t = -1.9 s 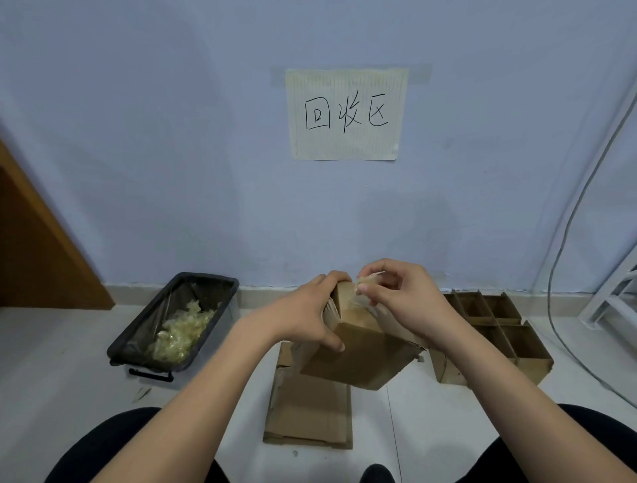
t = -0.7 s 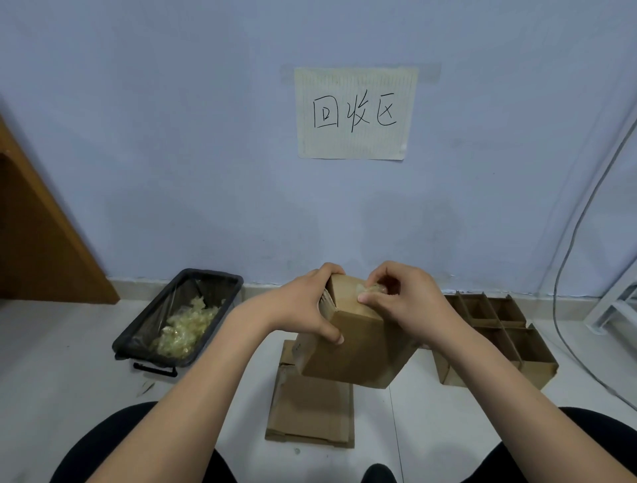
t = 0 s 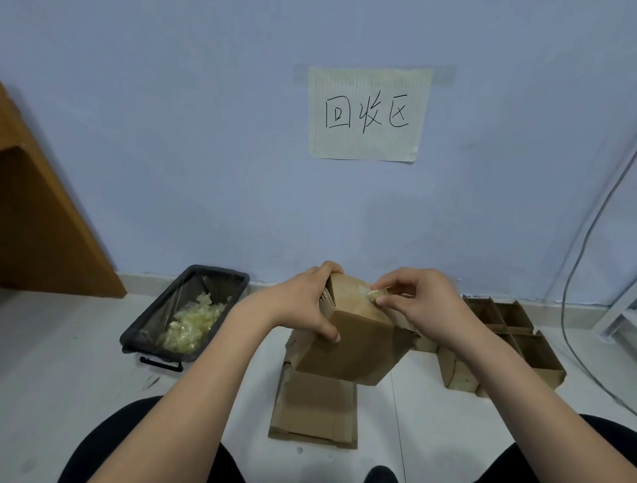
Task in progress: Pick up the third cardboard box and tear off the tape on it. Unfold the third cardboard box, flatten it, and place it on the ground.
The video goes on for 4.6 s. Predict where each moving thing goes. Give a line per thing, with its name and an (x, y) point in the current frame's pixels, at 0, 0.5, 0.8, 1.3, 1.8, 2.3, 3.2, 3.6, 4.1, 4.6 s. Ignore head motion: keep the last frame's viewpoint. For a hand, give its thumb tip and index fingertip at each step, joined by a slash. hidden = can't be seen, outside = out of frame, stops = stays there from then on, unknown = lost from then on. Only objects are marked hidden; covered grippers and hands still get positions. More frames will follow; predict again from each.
small brown cardboard box: (352, 334) (352, 332) (328, 331) (314, 314) (178, 254) (137, 274) (158, 278) (263, 271) (356, 258) (348, 270)
crumpled strip of clear tape: (374, 294) (375, 292) (389, 280) (363, 281) (246, 285) hidden hidden hidden hidden hidden
left hand: (340, 336)/(344, 273) (342, 333)/(341, 273) (321, 338)/(325, 281) (304, 320)/(302, 264) (181, 261)/(137, 228) (144, 280)/(91, 255) (165, 273)/(110, 255) (262, 255)/(238, 238) (343, 280)/(327, 236) (342, 289)/(312, 255)
right hand: (374, 298)/(371, 290) (376, 301)/(377, 291) (390, 283)/(383, 263) (362, 285)/(361, 278) (245, 286)/(246, 285) (211, 325)/(205, 327) (232, 287)/(228, 294) (262, 258)/(297, 248) (350, 297)/(382, 244) (384, 275)/(362, 247)

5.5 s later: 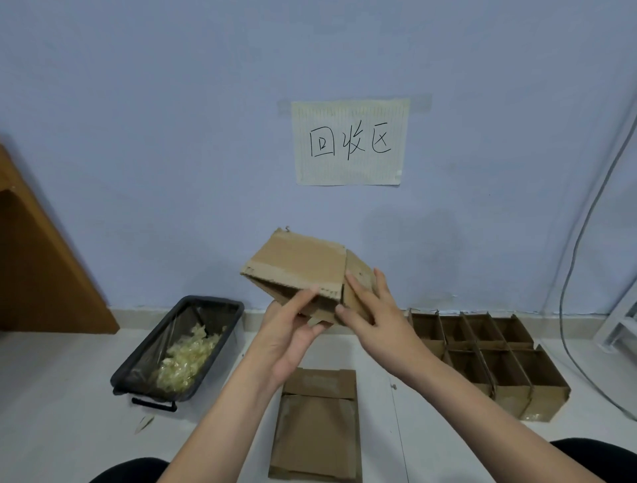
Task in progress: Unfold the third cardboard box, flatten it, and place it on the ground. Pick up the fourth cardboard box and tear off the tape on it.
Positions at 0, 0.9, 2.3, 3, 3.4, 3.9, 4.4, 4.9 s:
small brown cardboard box: (311, 276) (338, 305) (318, 399) (319, 420) (315, 408) stops
left hand: (318, 289)/(323, 282) (311, 312)/(275, 259) (286, 398)/(283, 401) (284, 427)/(280, 427) (278, 363)/(271, 363) (292, 263)/(284, 257) (390, 304)/(385, 298) (399, 345)/(409, 329)
right hand: (338, 306)/(344, 269) (375, 300)/(375, 300) (344, 398)/(349, 406) (348, 424)/(353, 424) (369, 375)/(375, 377) (442, 315)/(438, 312) (446, 323)/(439, 319) (427, 343)/(424, 341)

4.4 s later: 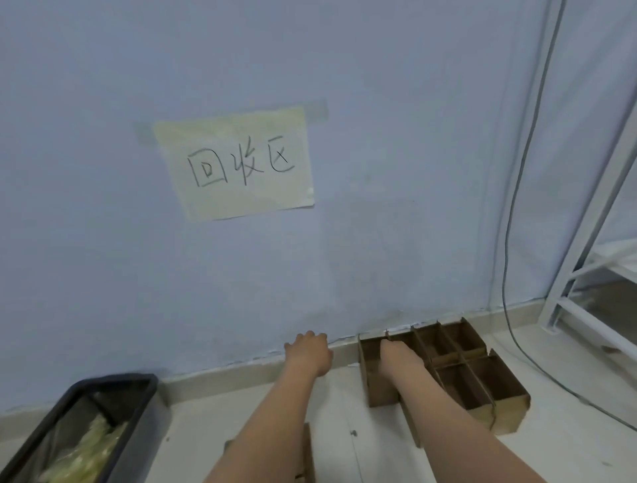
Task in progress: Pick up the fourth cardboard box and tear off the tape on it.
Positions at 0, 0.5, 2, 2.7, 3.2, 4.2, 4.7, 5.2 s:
small brown cardboard box: (376, 373) (376, 366) (244, 402) (249, 431) (249, 431) (243, 435) (243, 442) (244, 441)
crumpled strip of clear tape: hidden hidden hidden (281, 445) (291, 426) (278, 427) (289, 440) (287, 441)
left hand: (326, 347)/(321, 338) (349, 385)/(358, 360) (232, 404)/(210, 434) (251, 454)/(244, 429) (253, 450)/(247, 439) (246, 454)/(241, 436) (253, 464)/(251, 448) (253, 458)/(247, 440)
right hand: (391, 358)/(384, 352) (379, 375)/(376, 372) (220, 453)/(272, 328) outside/(270, 384) (276, 466)/(300, 367) (265, 467)/(286, 376) (284, 462)/(280, 397) (275, 461)/(290, 441)

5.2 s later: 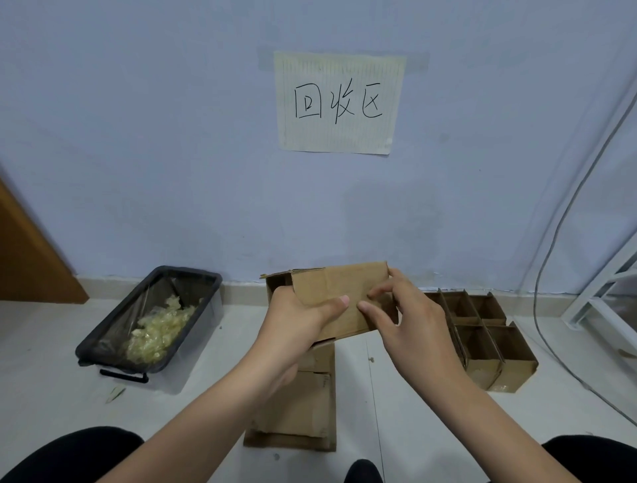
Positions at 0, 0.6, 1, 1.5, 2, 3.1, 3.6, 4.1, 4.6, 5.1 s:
small brown cardboard box: (330, 300) (335, 302) (337, 298) (324, 296) (335, 302) (319, 342) (347, 351) (351, 357) (359, 365) (359, 361)
crumpled strip of clear tape: (371, 296) (375, 299) (377, 292) (360, 290) (373, 297) (366, 299) (383, 297) (388, 298) (392, 301) (390, 307)
left hand: (350, 297)/(343, 290) (348, 302)/(346, 291) (343, 298)/(339, 285) (329, 291)/(324, 282) (337, 299)/(331, 288) (363, 346)/(361, 281) (376, 352)/(370, 290) (383, 346)/(393, 313) (389, 341)/(394, 315) (380, 334)/(378, 305)
right hand: (361, 305)/(373, 297) (372, 302)/(379, 308) (382, 294)/(388, 299) (403, 274)/(400, 278) (374, 294)/(384, 311) (384, 288)/(379, 303) (391, 285)/(389, 272) (394, 278)/(377, 277) (400, 276)/(380, 273) (401, 270)/(375, 274)

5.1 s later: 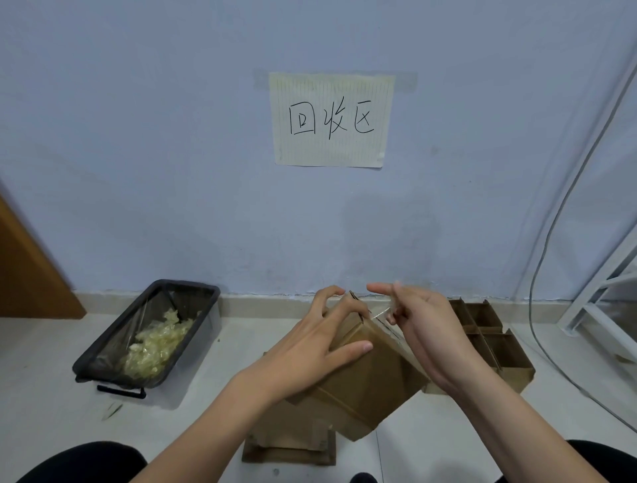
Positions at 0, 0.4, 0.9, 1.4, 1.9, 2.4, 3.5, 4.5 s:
small brown cardboard box: (353, 371) (337, 368) (332, 369) (335, 368) (327, 360) (329, 365) (337, 379) (337, 384)
crumpled strip of clear tape: (382, 317) (371, 317) (366, 323) (366, 319) (361, 318) (358, 321) (356, 333) (351, 350)
left hand: (373, 344)/(371, 316) (355, 331)/(350, 311) (354, 337)/(353, 317) (355, 349)/(354, 320) (351, 342)/(346, 314) (353, 347)/(352, 320) (345, 369)/(352, 318) (325, 390)/(334, 319)
right hand: (393, 281)/(367, 285) (377, 304)/(363, 301) (366, 317)/(363, 322) (365, 300)/(365, 293) (357, 317)/(358, 312) (361, 316)/(347, 314) (358, 328)/(350, 326) (344, 348)/(343, 346)

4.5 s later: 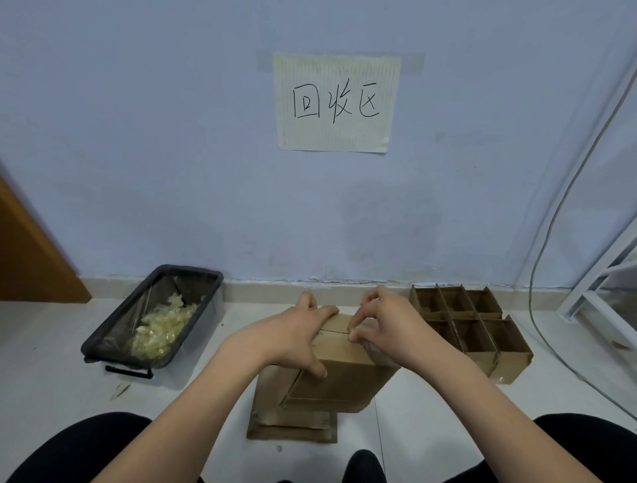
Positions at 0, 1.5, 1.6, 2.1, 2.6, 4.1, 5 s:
small brown cardboard box: (340, 364) (331, 371) (326, 372) (326, 366) (321, 359) (317, 356) (323, 349)
crumpled strip of clear tape: (354, 331) (354, 318) (352, 323) (363, 323) (367, 318) (369, 313) (372, 314)
left hand: (329, 369)/(338, 302) (332, 380)/(330, 312) (327, 380)/(325, 315) (327, 377)/(323, 310) (321, 372)/(317, 305) (312, 369)/(310, 302) (315, 361)/(310, 299)
right hand: (348, 329)/(347, 327) (340, 326)/(344, 317) (341, 323)/(345, 323) (361, 323)/(341, 307) (368, 322)/(359, 318) (364, 316)/(366, 302) (365, 326)/(367, 313)

